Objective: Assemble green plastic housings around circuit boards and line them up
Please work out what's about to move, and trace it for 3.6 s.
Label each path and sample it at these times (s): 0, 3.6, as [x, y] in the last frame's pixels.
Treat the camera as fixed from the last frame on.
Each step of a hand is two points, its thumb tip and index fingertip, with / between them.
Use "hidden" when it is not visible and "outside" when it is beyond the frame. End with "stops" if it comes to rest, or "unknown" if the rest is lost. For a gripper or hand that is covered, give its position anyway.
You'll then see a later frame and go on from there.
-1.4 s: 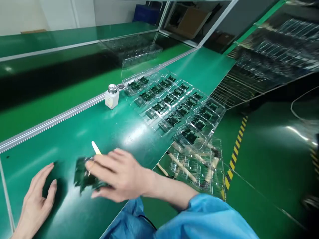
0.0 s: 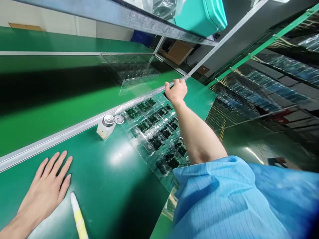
left hand: [70, 176]/[73, 155] outside
right hand: [167, 83]/[173, 81] [125, 214]/[125, 194]

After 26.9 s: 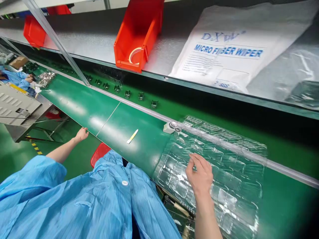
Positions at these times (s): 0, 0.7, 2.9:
empty clear plastic tray: [107, 72] [115, 69] [159, 130]
left hand: [92, 131]/[90, 128] [102, 123]/[104, 117] [117, 121]/[121, 120]
right hand: [191, 159]/[185, 154] [122, 82]/[124, 82] unknown

